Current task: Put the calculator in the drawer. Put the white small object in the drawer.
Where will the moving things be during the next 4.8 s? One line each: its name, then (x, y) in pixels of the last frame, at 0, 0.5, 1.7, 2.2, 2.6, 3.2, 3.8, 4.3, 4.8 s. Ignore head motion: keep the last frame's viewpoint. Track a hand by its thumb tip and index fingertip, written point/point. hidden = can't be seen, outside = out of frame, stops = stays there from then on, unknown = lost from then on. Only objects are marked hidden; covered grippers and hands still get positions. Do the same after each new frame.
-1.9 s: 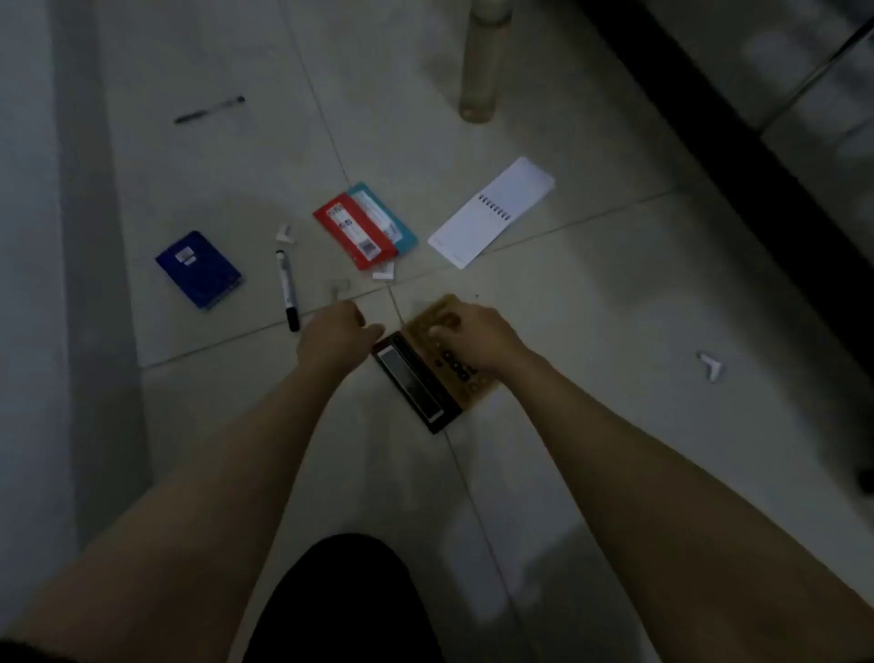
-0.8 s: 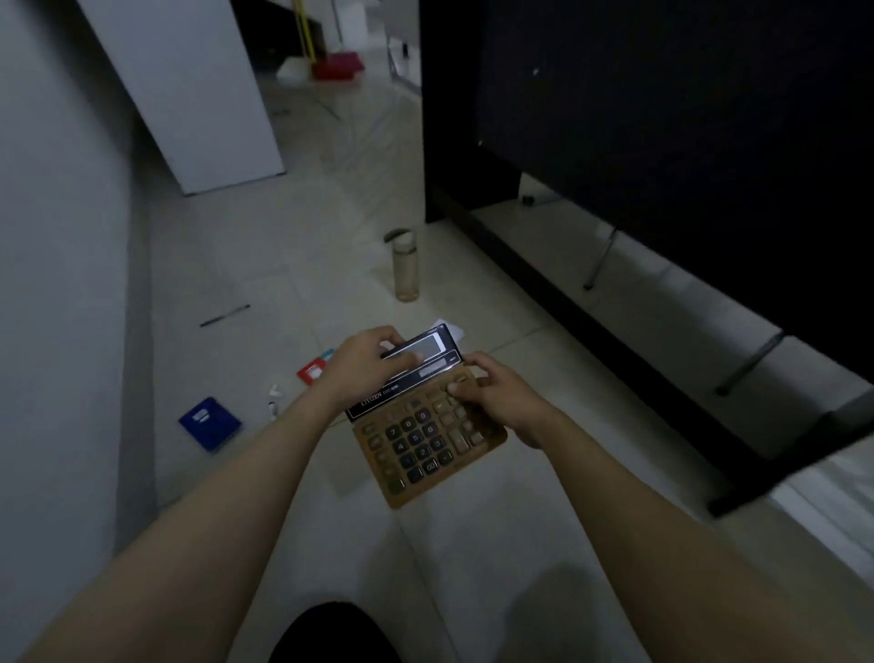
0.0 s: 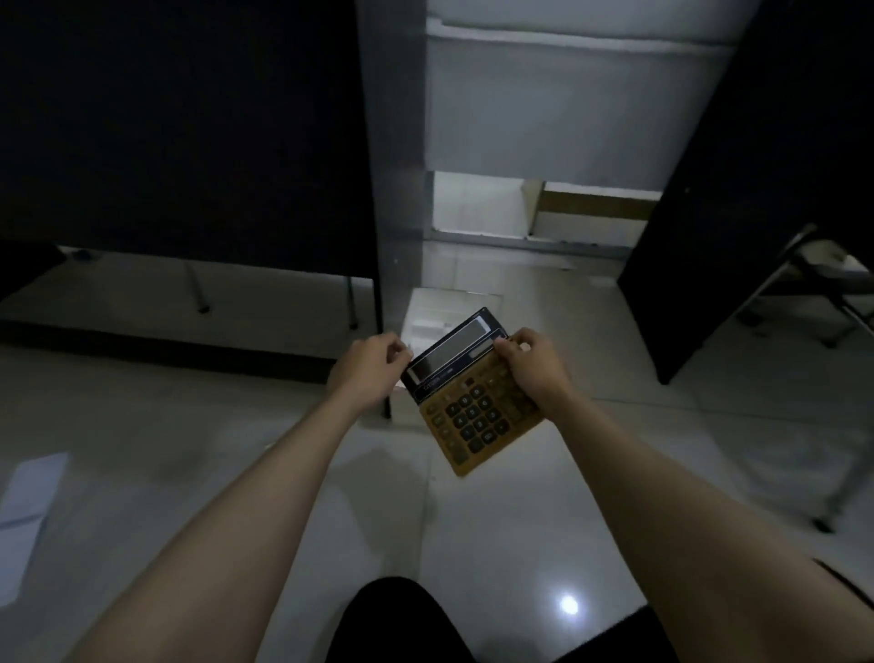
brown and black calculator: (472, 391) (488, 325) (439, 378) (437, 377) (439, 378) stops
left hand: (407, 346)/(404, 352) (453, 370)/(439, 358) (445, 384)/(415, 353) (445, 383)/(416, 352) (445, 383)/(415, 351) (443, 382)/(417, 356) (268, 466)/(266, 460) (228, 473)/(218, 463) (237, 501)/(212, 474)
right hand: (495, 333)/(497, 346) (525, 301)/(521, 310) (468, 368)/(466, 367) (449, 379)/(457, 375) (456, 378)/(461, 386) (451, 360)/(464, 356) (344, 416)/(350, 420) (275, 454)/(280, 447) (282, 447)/(283, 442)

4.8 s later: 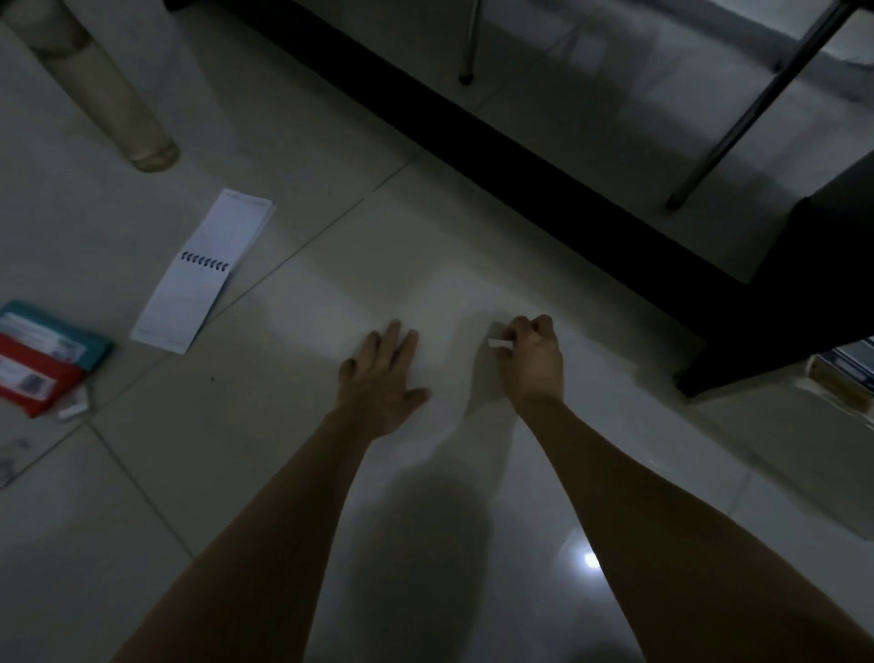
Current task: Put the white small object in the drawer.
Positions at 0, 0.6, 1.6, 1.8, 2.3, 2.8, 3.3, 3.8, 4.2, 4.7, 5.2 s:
small white elbow connector: (500, 343) (235, 364) (201, 364) (344, 386) outside outside outside (830, 279) (853, 280) outside hidden
small white elbow connector: (74, 403) (74, 403) (160, 367) (289, 359) outside outside (864, 322) (849, 318) (852, 317) (864, 317) (817, 275)
left hand: (429, 386)/(411, 328) (119, 398)/(114, 390) (124, 371)/(136, 359) (265, 375)/(280, 351) outside outside (867, 318)/(856, 317) (851, 311)/(840, 303) (854, 311)/(842, 302) outside/(863, 302) (848, 352)/(831, 314)
right hand: (511, 343)/(511, 334) (227, 356)/(241, 356) (194, 356)/(213, 360) (345, 386)/(362, 387) outside outside outside (834, 272)/(838, 272) (869, 270)/(857, 273) outside/(860, 308) (828, 268)/(813, 270)

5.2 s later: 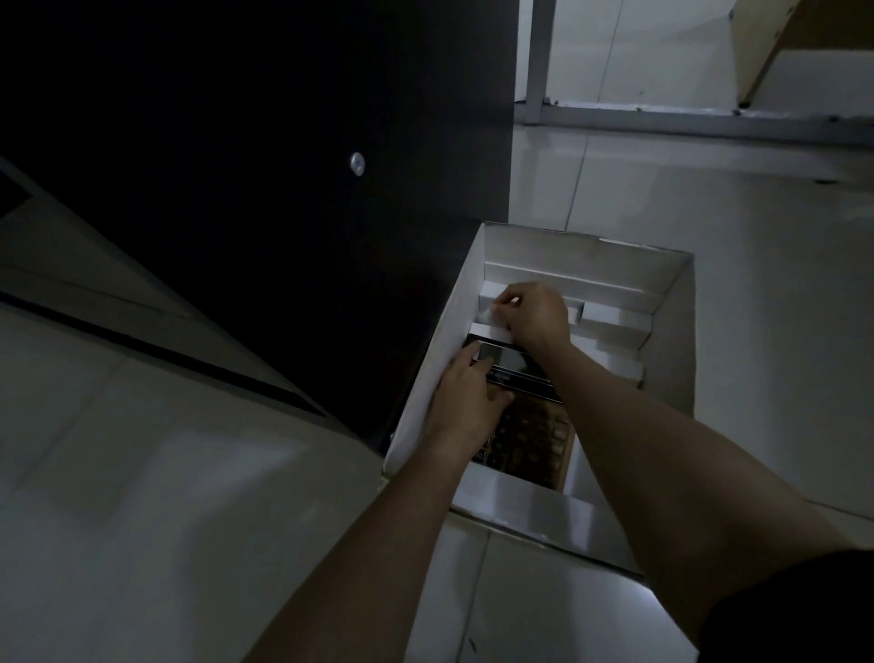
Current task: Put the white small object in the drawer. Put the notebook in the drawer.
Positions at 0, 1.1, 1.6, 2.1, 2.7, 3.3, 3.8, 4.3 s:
left hand: (511, 387)/(497, 350) (99, 606)/(147, 598) outside outside outside outside unknown
right hand: (497, 302)/(494, 305) (357, 565)/(402, 541) outside outside outside outside unknown

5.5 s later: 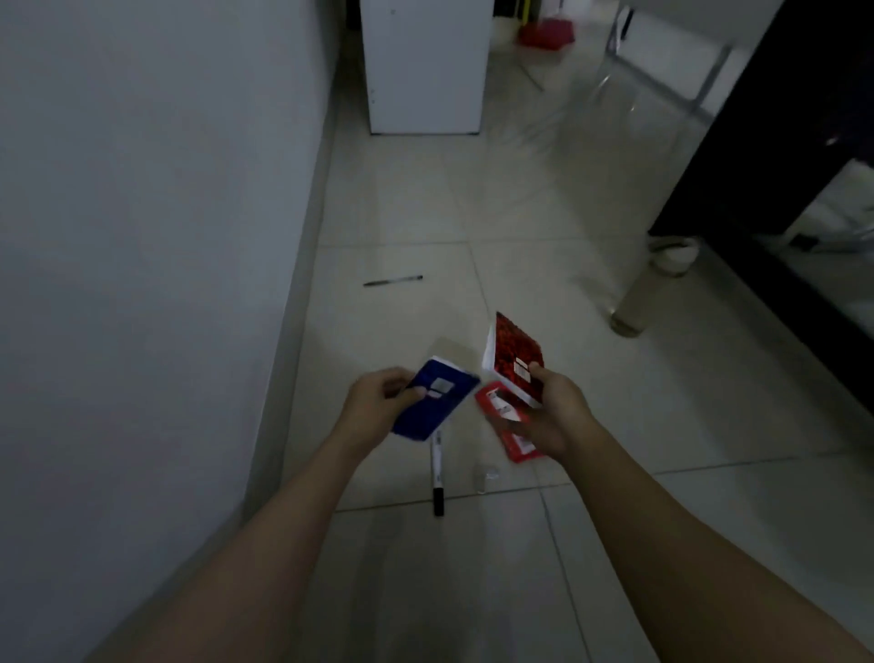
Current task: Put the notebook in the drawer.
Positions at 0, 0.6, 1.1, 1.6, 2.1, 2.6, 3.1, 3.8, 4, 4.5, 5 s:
red patterned spiral notebook: (515, 358) outside hidden hidden hidden outside outside outside outside outside outside
blue pocket notebook: (436, 398) outside hidden hidden outside outside hidden hidden hidden hidden hidden
left hand: (422, 388)/(426, 387) outside unknown
right hand: (522, 371)/(507, 370) outside unknown

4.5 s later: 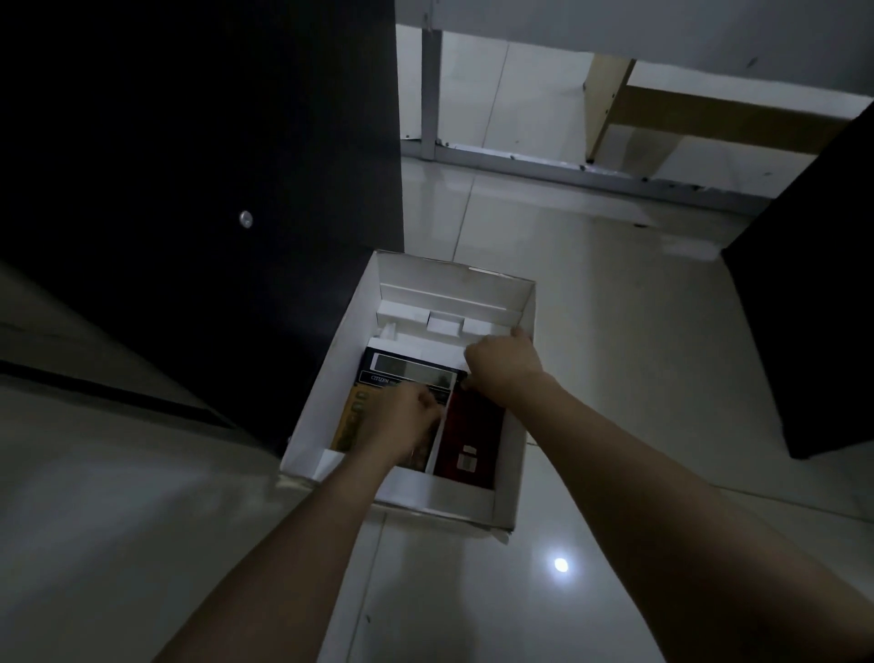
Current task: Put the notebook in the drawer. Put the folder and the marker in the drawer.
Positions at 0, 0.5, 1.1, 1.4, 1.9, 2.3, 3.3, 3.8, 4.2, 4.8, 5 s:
red and teal flat packets: outside outside outside outside outside outside hidden hidden outside (401, 366) (407, 380)
white marker with black cap: hidden hidden hidden hidden hidden hidden hidden hidden outside (512, 278) (465, 283)
left hand: (443, 404)/(438, 406) (13, 620)/(64, 634) unknown
right hand: (469, 372)/(478, 359) (179, 578)/(249, 536) unknown

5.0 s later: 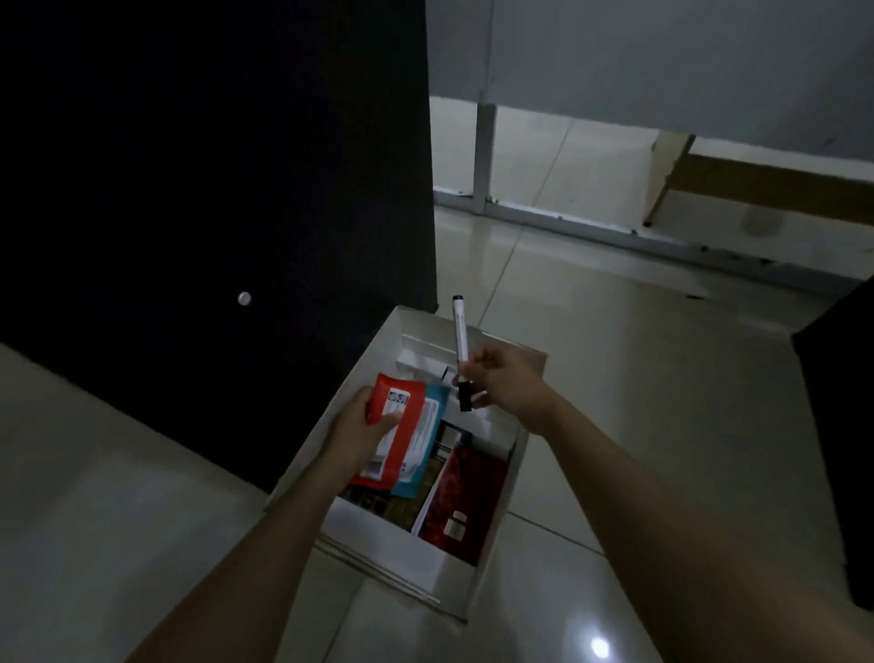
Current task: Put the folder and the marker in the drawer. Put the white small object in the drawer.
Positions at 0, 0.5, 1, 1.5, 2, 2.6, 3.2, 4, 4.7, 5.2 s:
red and teal flat packets: (400, 436) (404, 461) (411, 465) (406, 466) (406, 466) (406, 466) hidden hidden hidden hidden
white marker with black cap: (462, 353) (446, 372) (450, 375) (450, 399) hidden hidden hidden hidden hidden hidden
left hand: (398, 411)/(395, 397) (403, 438)/(406, 425) (409, 426)/(404, 404) (426, 422)/(416, 393) (403, 391)/(402, 379) outside outside outside outside outside
right hand: (461, 366)/(464, 369) (449, 383)/(450, 387) (458, 384)/(456, 383) (475, 395)/(473, 394) (441, 382)/(454, 378) outside outside outside outside outside

